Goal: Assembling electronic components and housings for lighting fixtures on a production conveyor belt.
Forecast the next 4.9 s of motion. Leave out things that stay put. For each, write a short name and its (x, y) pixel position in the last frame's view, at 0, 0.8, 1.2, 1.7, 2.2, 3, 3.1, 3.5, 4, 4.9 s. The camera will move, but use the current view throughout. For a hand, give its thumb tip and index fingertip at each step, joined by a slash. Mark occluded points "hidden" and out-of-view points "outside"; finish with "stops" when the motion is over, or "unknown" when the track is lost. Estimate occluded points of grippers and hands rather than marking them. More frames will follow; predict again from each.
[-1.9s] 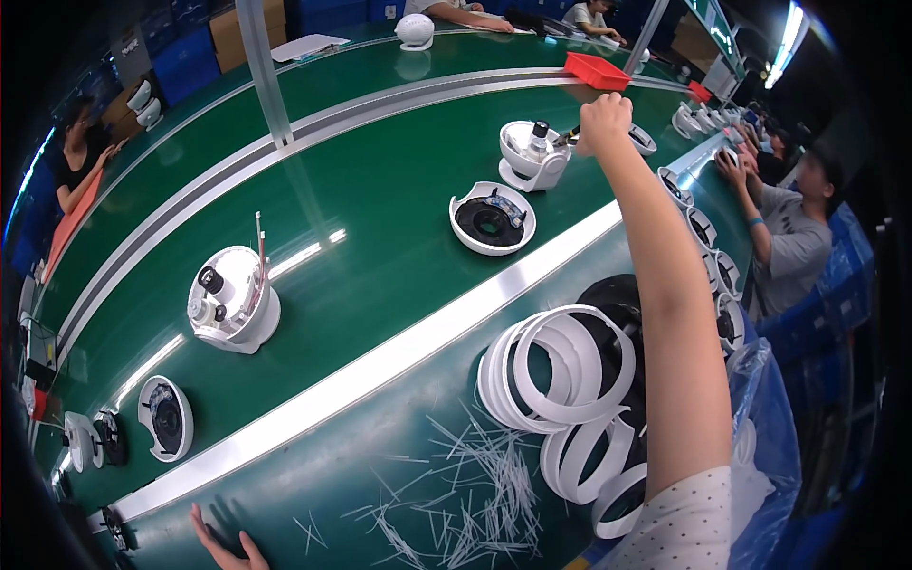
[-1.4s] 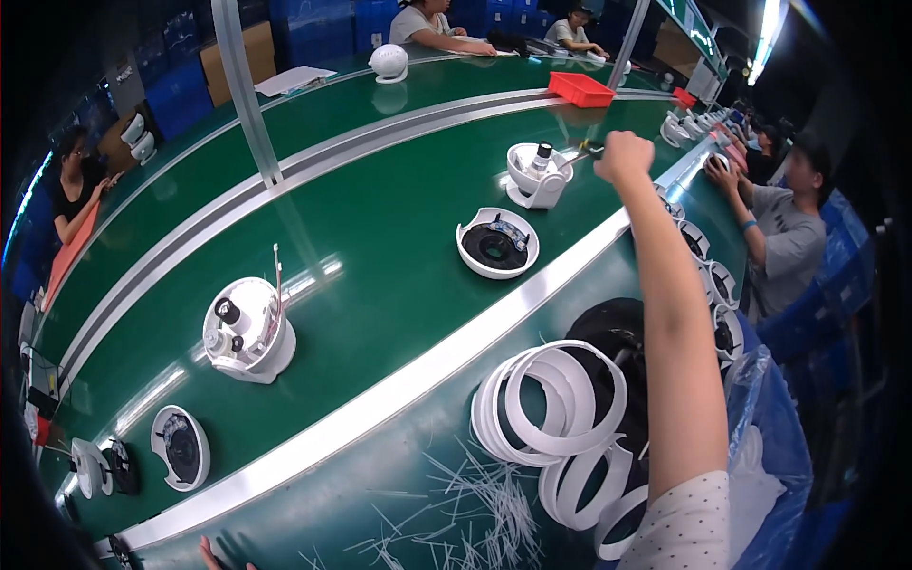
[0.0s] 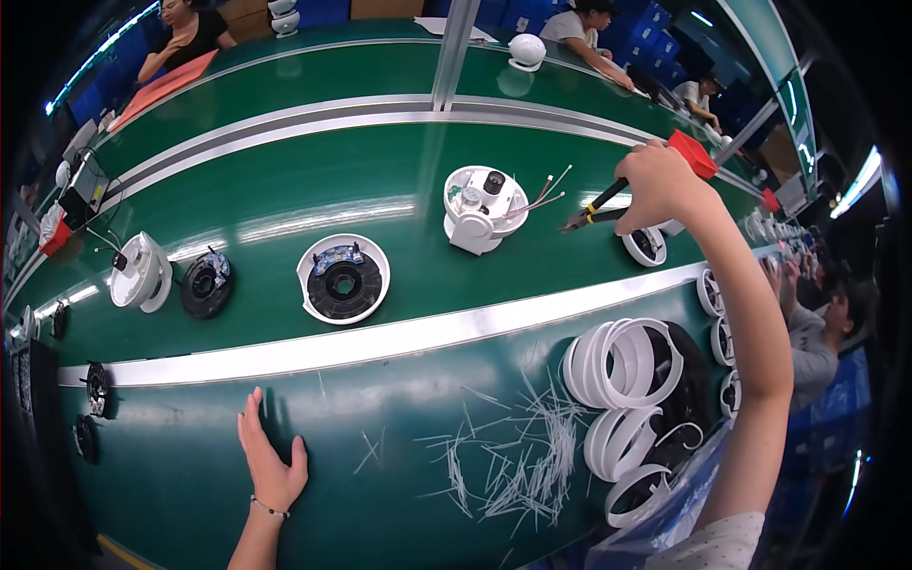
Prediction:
black and yellow cutting pliers: (596, 214) (544, 191) (543, 189) (543, 190) (427, 226) (123, 388) (105, 366) hidden (94, 239) (172, 214)
black disc with circuit board: (207, 284) (207, 284) (207, 284) (207, 284) (207, 284) (141, 401) (126, 429) (117, 467) stops
left hand: (292, 443)/(249, 395) (256, 441)/(216, 395) (240, 440)/(201, 395) (223, 440)/(185, 394) (205, 438)/(168, 390) (165, 420)/(164, 397) (154, 458)/(147, 431) (221, 436)/(196, 395) (219, 528)/(222, 520) (217, 516)/(225, 525)
right hand: (632, 223)/(635, 182) (566, 214)/(587, 180) (569, 210)/(590, 175) (574, 209)/(598, 174) (491, 256)/(491, 174) (184, 404)/(107, 320) (148, 371)/(81, 291) unknown

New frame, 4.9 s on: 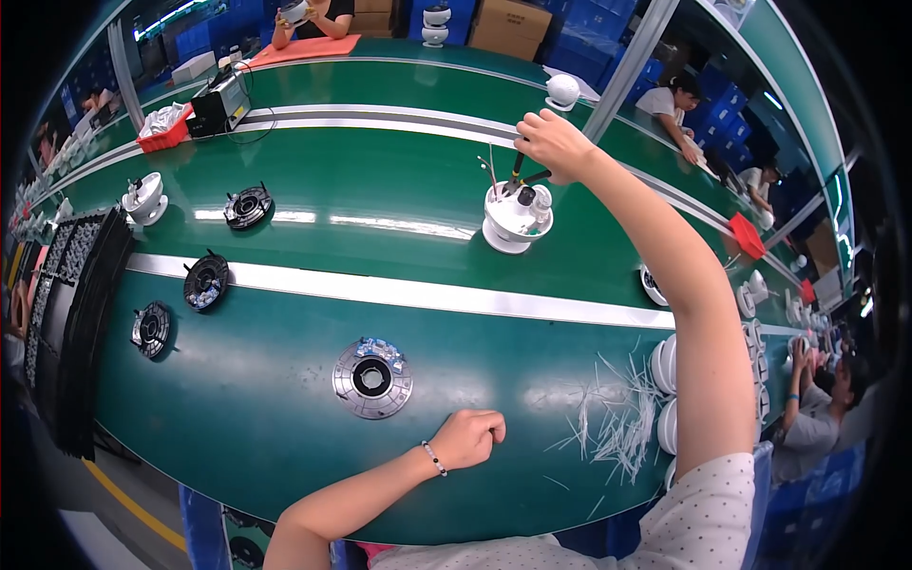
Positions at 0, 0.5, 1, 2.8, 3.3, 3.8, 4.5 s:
black and yellow cutting pliers: (519, 180) (530, 185) (604, 148) (452, 447) stops
white plastic housing ring: (673, 426) (673, 426) (673, 426) (673, 426) (673, 426) (665, 415) (485, 359)
right hand: (553, 170)/(531, 149) (562, 184)/(544, 159) (628, 180)/(644, 153) (548, 457)/(576, 436) (696, 422)/(708, 418) (666, 410)/(669, 414) (494, 411)/(498, 408)

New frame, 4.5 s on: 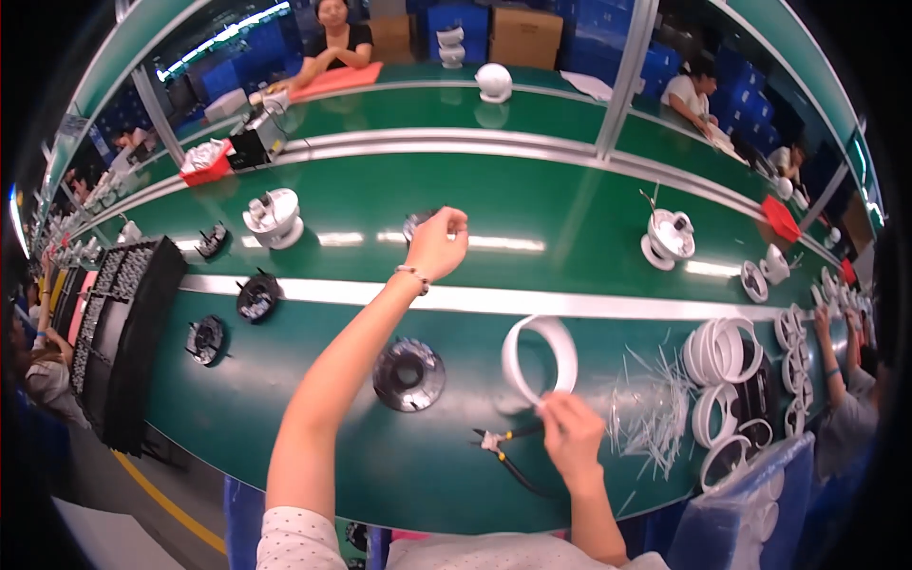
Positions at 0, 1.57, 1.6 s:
black disc with circuit board: (420, 229) (407, 359) (404, 363)
white plastic housing ring: (540, 361) (418, 356) (413, 359)
left hand: (465, 234)/(465, 222) (366, 364)/(405, 330) (352, 352)/(402, 330)
right hand: (547, 406)/(549, 403) (405, 400)/(458, 301) (402, 406)/(450, 304)

